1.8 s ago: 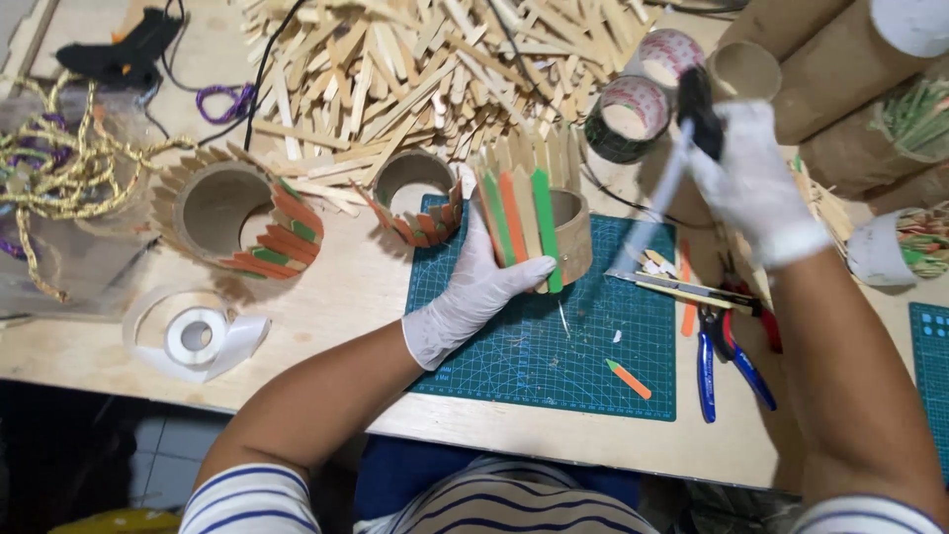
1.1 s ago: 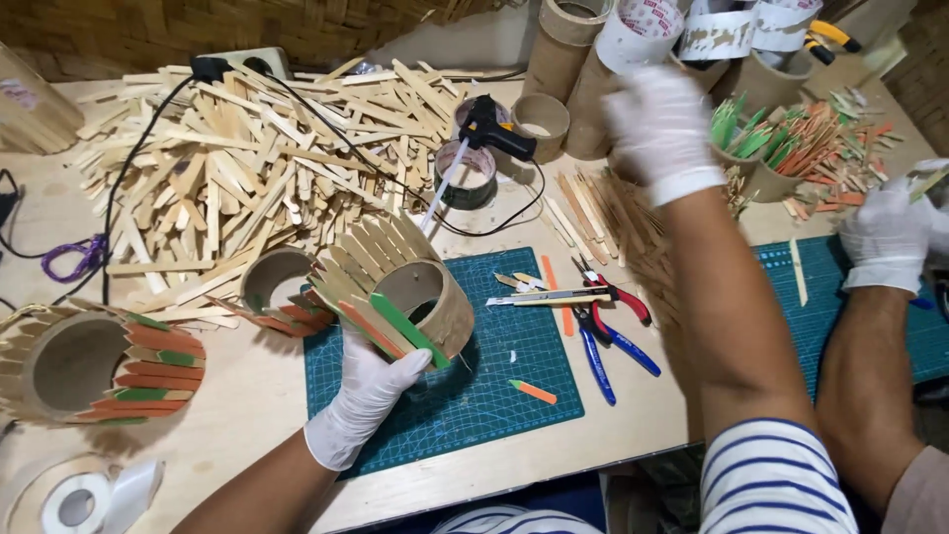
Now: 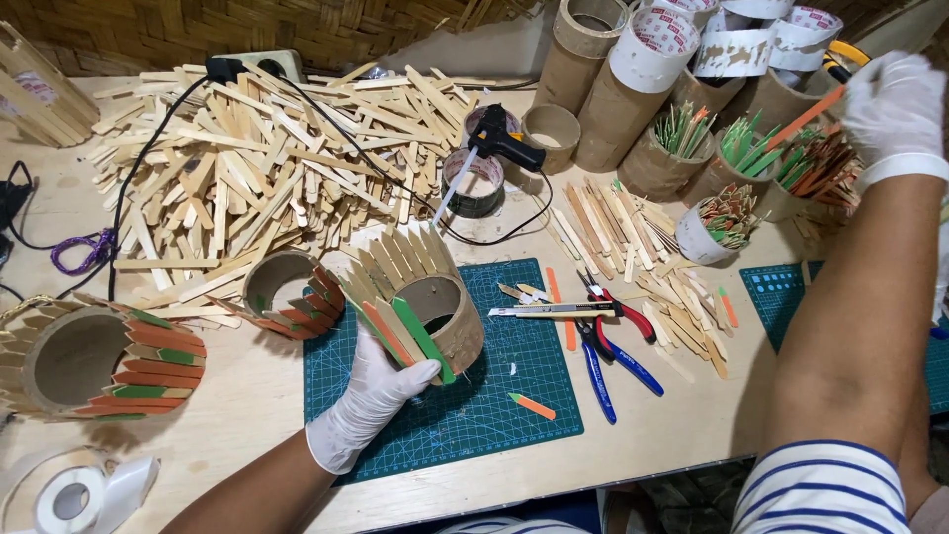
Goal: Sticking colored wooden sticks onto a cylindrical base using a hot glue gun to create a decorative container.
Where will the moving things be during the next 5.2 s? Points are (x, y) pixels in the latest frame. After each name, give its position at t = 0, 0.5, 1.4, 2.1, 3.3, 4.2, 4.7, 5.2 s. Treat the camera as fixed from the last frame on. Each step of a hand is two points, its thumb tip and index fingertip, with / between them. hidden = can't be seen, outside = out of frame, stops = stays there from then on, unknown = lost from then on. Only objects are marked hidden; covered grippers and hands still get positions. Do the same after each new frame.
cardboard cylinder partly covered with sticks: (418, 309) (469, 332) (463, 339) stops
orange wooden stick: (805, 117) (707, 204) (774, 144) (759, 130) (753, 152) (753, 152) hidden hidden
left hand: (437, 371)/(397, 293) (465, 385)/(435, 284) (448, 386)/(441, 294) (444, 385)/(438, 311) (441, 386)/(439, 307) (444, 388)/(446, 305) stops
right hand: (880, 67)/(879, 82) (691, 150)/(682, 142) (859, 89)/(891, 83) (794, 111)/(792, 97) (805, 111)/(796, 98) (806, 115)/(770, 103) (753, 133)/(747, 122) (768, 143)/(756, 124)

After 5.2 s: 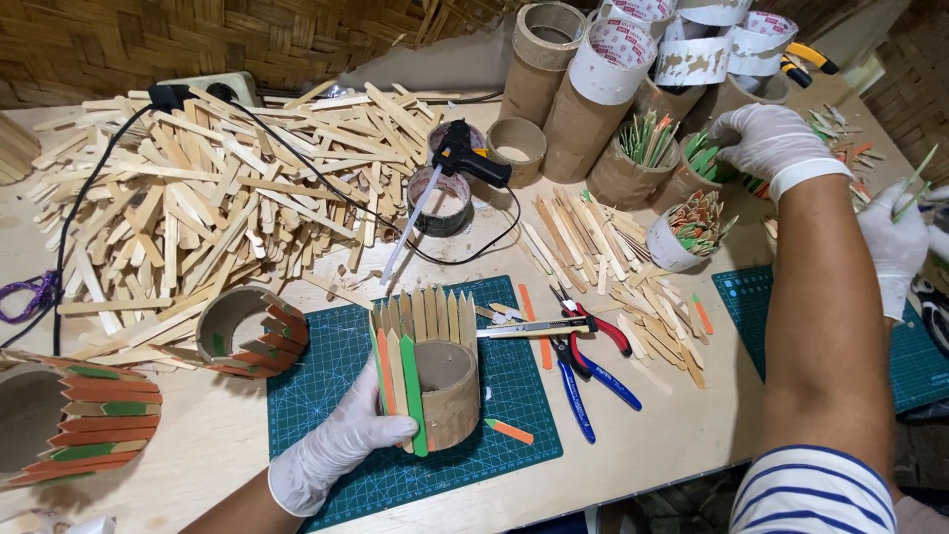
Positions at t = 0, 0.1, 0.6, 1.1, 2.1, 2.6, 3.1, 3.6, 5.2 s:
cardboard cylinder partly covered with sticks: (427, 374) (427, 373) (425, 373) (423, 373) (435, 354) (416, 340) (415, 351) (400, 344) (422, 327)
left hand: (412, 427)/(417, 335) (412, 427)/(417, 333) (409, 428)/(413, 333) (407, 424)/(412, 335) (433, 400)/(404, 304) (414, 387)/(385, 293) (410, 400)/(401, 309) (390, 398)/(396, 329) (420, 380)/(380, 291)
right hand: (731, 156)/(719, 136) (725, 139)/(717, 126) (751, 125)/(738, 116) (740, 136)/(743, 135) unknown

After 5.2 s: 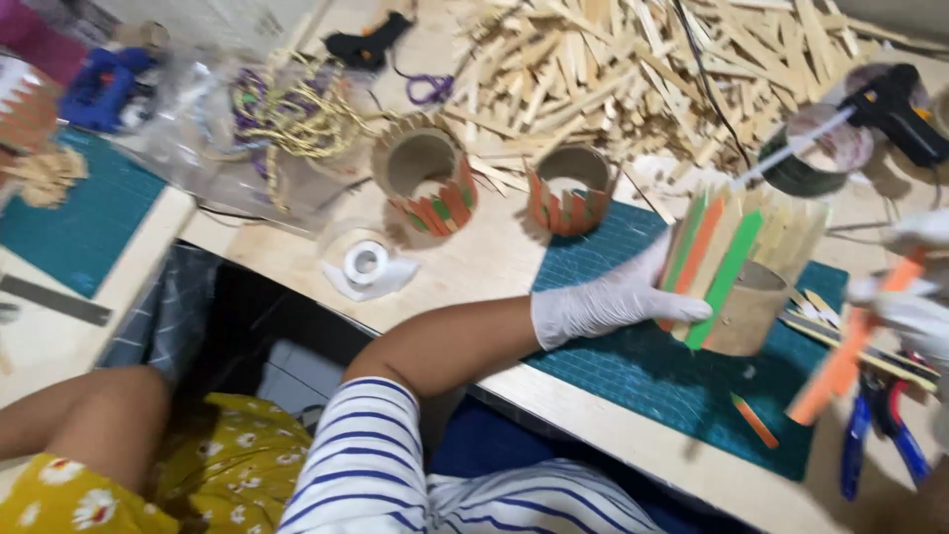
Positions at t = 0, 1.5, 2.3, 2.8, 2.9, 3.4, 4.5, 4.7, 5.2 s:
cardboard cylinder partly covered with sticks: (737, 271) (722, 277) (720, 277) (721, 273) (722, 263) (718, 236) stops
orange pointed wooden stick: (854, 338) (750, 298) (748, 298) (754, 289) (755, 280) (742, 250) (738, 245) (732, 245) (726, 241)
left hand: (705, 316)/(707, 214) (699, 323)/(720, 223) (704, 325)/(716, 221) (705, 321)/(714, 215) (703, 316)/(711, 202) (700, 295)/(687, 178) (695, 290)/(692, 189) (696, 286)/(689, 188) (693, 281)/(696, 198)
right hand: (841, 292)/(885, 227) (762, 298)/(780, 238) (758, 293)/(777, 236) (758, 303)/(792, 220) (750, 319)/(799, 206) (712, 331)/(763, 227) (711, 337)/(757, 224) (713, 341)/(767, 221) (739, 321)/(763, 229)

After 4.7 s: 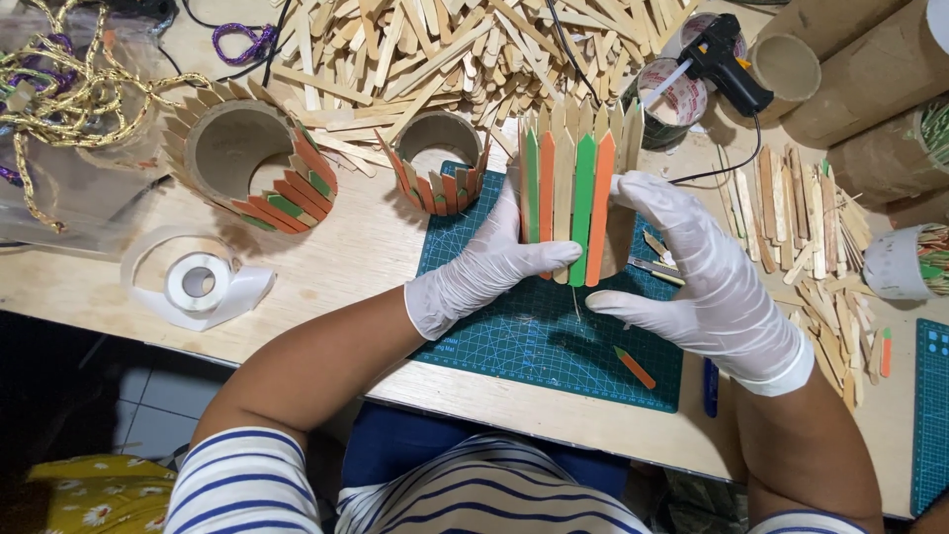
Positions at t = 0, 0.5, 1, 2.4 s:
orange pointed wooden stick: (599, 209) (593, 206) (573, 212) (535, 213)
left hand: (573, 256)/(552, 154) (568, 253)/(561, 163) (568, 259)/(560, 158) (552, 257)/(554, 188)
right hand: (594, 312)/(624, 189) (614, 287)/(621, 196) (607, 289)/(611, 207) (624, 266)/(614, 217)

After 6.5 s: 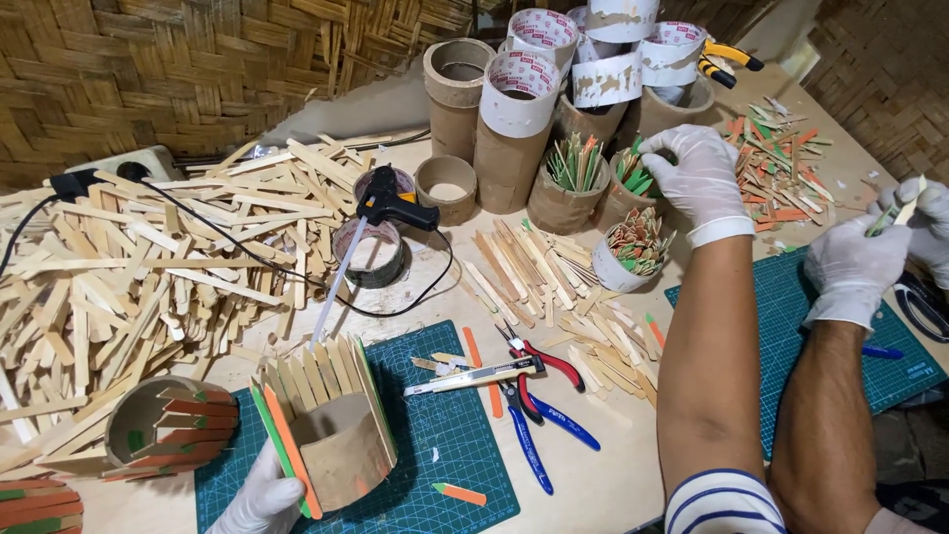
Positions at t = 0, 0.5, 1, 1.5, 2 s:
right hand: (649, 160)/(645, 153) (707, 113)/(704, 112) (716, 119)/(715, 115) (662, 156)/(651, 142) (640, 176)/(639, 150)

